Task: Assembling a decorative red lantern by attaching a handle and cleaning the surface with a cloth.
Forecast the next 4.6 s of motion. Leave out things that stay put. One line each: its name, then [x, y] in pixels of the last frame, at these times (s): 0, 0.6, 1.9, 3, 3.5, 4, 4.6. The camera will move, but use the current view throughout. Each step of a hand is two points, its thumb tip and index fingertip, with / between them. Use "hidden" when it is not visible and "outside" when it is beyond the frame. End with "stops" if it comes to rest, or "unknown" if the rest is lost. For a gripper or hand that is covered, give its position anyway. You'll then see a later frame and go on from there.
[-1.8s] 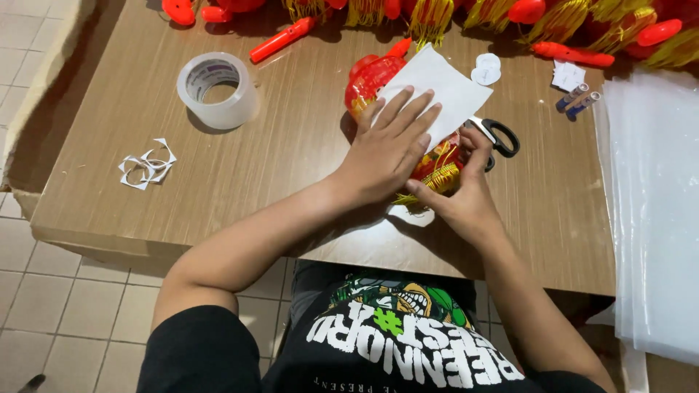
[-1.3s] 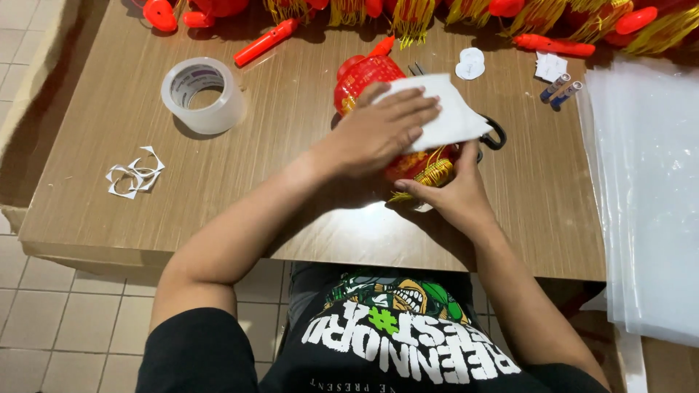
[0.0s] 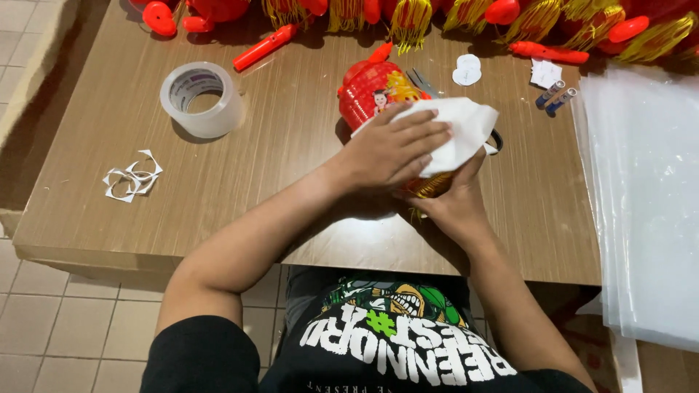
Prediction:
red decorative lantern with gold tassel: [398, 126] [399, 131] [395, 134] [396, 134] [395, 138] [391, 131] [390, 141]
white cleaning cloth: [439, 133] [432, 115] [376, 71] [392, 89] [391, 88] [424, 148] [392, 94]
left hand: [429, 154]/[448, 130] [417, 132]/[433, 106] [366, 81]/[379, 62] [390, 104]/[403, 81] [394, 104]/[405, 85] [427, 162]/[445, 141] [381, 104]/[394, 83]
right hand: [398, 198]/[465, 136] [399, 193]/[451, 142] [393, 200]/[452, 131] [396, 197]/[449, 137] [394, 204]/[449, 132] [395, 207]/[455, 140] [393, 203]/[445, 142]

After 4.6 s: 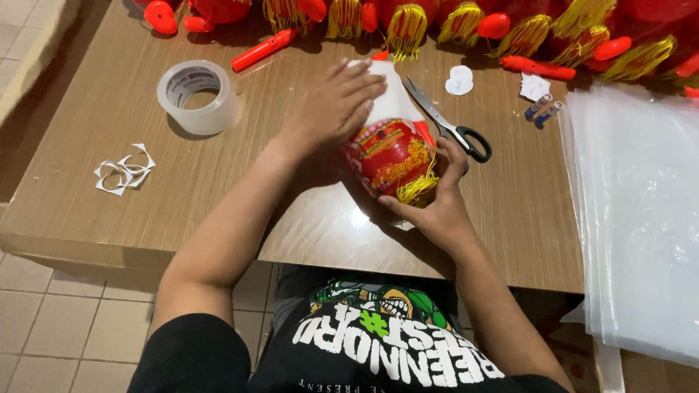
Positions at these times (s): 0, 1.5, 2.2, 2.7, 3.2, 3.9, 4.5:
white cleaning cloth: [388, 95] [386, 83] [390, 79] [434, 133] [389, 98] [380, 83] [399, 123]
left hand: [377, 104]/[390, 85] [376, 99]/[390, 81] [376, 84]/[389, 75] [420, 145]/[435, 125] [386, 108]/[399, 90] [371, 92]/[382, 79] [411, 130]/[418, 107]
right hand: [385, 200]/[437, 143] [386, 202]/[447, 136] [388, 200]/[439, 136] [392, 195]/[462, 143] [391, 196]/[438, 141] [388, 197]/[444, 136] [390, 200]/[448, 141]

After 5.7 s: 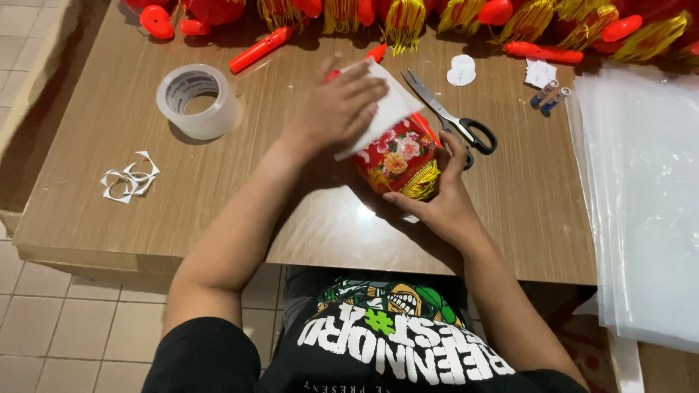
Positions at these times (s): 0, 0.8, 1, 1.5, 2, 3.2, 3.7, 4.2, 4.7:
white cleaning cloth: [382, 105] [382, 106] [426, 139] [368, 83] [408, 128] [364, 90] [410, 129] [383, 107] [373, 105]
left hand: [382, 109]/[393, 92] [381, 105]/[394, 85] [418, 150]/[435, 125] [362, 81]/[377, 65] [410, 129]/[422, 114] [359, 84]/[371, 72] [411, 132]/[418, 117] [387, 107]/[393, 92] [381, 99]/[388, 87]

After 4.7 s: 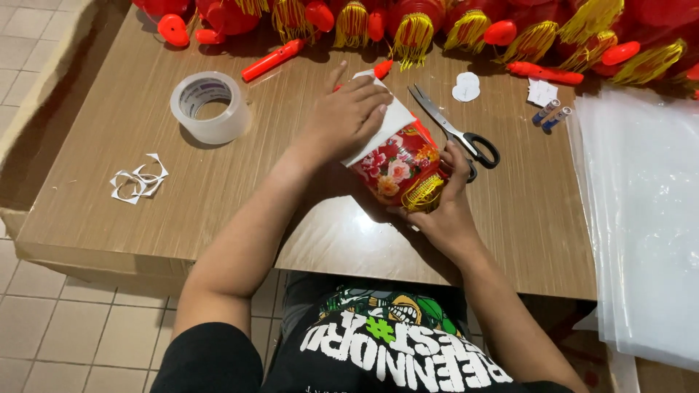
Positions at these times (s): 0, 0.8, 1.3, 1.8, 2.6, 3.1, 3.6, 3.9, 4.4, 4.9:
red decorative lantern with gold tassel: [391, 148] [389, 154] [386, 144] [391, 149] [401, 153] [395, 142] [404, 113] [411, 116] [408, 112] [396, 129]
white cleaning cloth: [380, 116] [382, 124] [406, 138] [373, 105] [385, 115] [364, 89] [425, 78] [407, 78] [397, 83] [369, 98]
left hand: [388, 111]/[394, 99] [390, 119]/[398, 106] [407, 144]/[418, 120] [372, 103]/[384, 88] [382, 115]/[391, 94] [361, 91]/[360, 92] [414, 120]/[420, 91] [384, 115]/[393, 86] [384, 119]/[387, 91] [347, 93]/[353, 87]
right hand: [395, 210]/[448, 144] [393, 211]/[443, 147] [398, 208]/[449, 149] [393, 209]/[442, 148] [412, 198]/[452, 141] [400, 162]/[420, 123] [384, 175]/[441, 101] [391, 171]/[444, 96] [392, 170]/[446, 98] [393, 173]/[425, 106]

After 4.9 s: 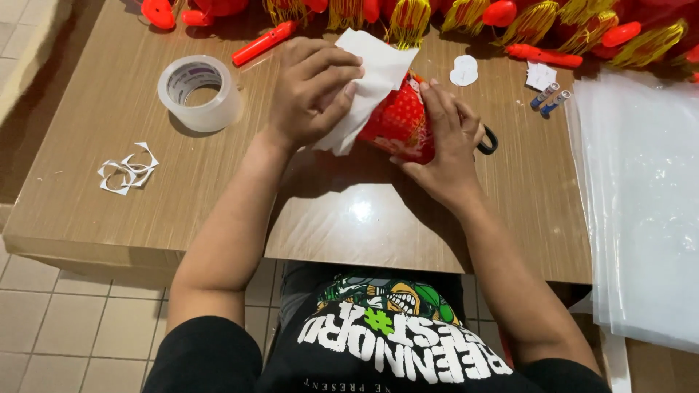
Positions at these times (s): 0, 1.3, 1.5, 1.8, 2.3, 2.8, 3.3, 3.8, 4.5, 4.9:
red decorative lantern with gold tassel: [393, 115] [414, 106] [412, 100] [414, 93] [405, 105] [389, 119] [403, 104] [422, 84] [414, 91] [420, 89]
white cleaning cloth: [366, 82] [390, 66] [373, 59] [394, 66] [389, 75] [356, 107] [408, 74] [368, 63] [375, 80] [368, 66]
left hand: [343, 77]/[349, 70] [368, 97]/[378, 77] [360, 86]/[361, 60] [371, 98]/[375, 72] [391, 95]/[398, 73] [359, 69]/[357, 72] [389, 103]/[399, 68] [343, 86]/[354, 63] [375, 92]/[373, 54] [376, 84]/[367, 71]
right hand: [390, 160]/[423, 90] [402, 156]/[448, 82] [407, 154]/[444, 86] [403, 153]/[454, 78] [402, 155]/[442, 82] [389, 160]/[407, 100] [407, 156]/[445, 84] [414, 151]/[469, 67] [402, 143]/[457, 76] [408, 140]/[463, 73]

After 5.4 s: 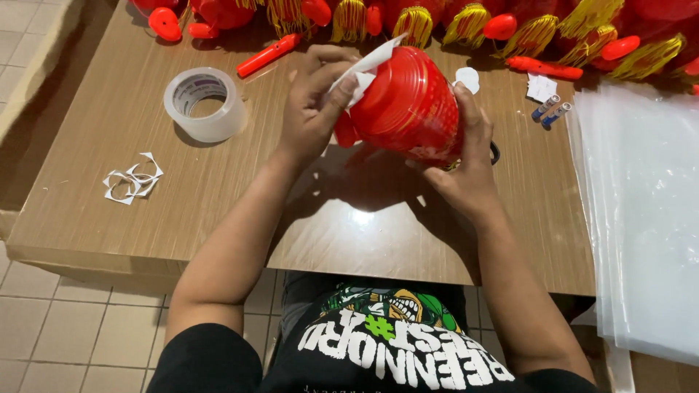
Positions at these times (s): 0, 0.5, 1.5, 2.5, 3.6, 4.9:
red decorative lantern with gold tassel: [408, 104] [423, 98] [407, 111] [432, 89] [435, 99] [445, 101]
white cleaning cloth: [363, 74] [361, 80] [361, 70] [331, 68] [437, 144] [414, 135]
left hand: [347, 77]/[356, 62] [362, 88]/[363, 91] [372, 96]/[363, 86] [311, 57]/[327, 63] [425, 197]/[442, 182] [429, 179]/[427, 160]
right hand: [407, 162]/[459, 88] [413, 156]/[471, 84] [413, 154]/[448, 94] [418, 154]/[482, 80] [472, 104]/[429, 106] [489, 94]/[436, 100]

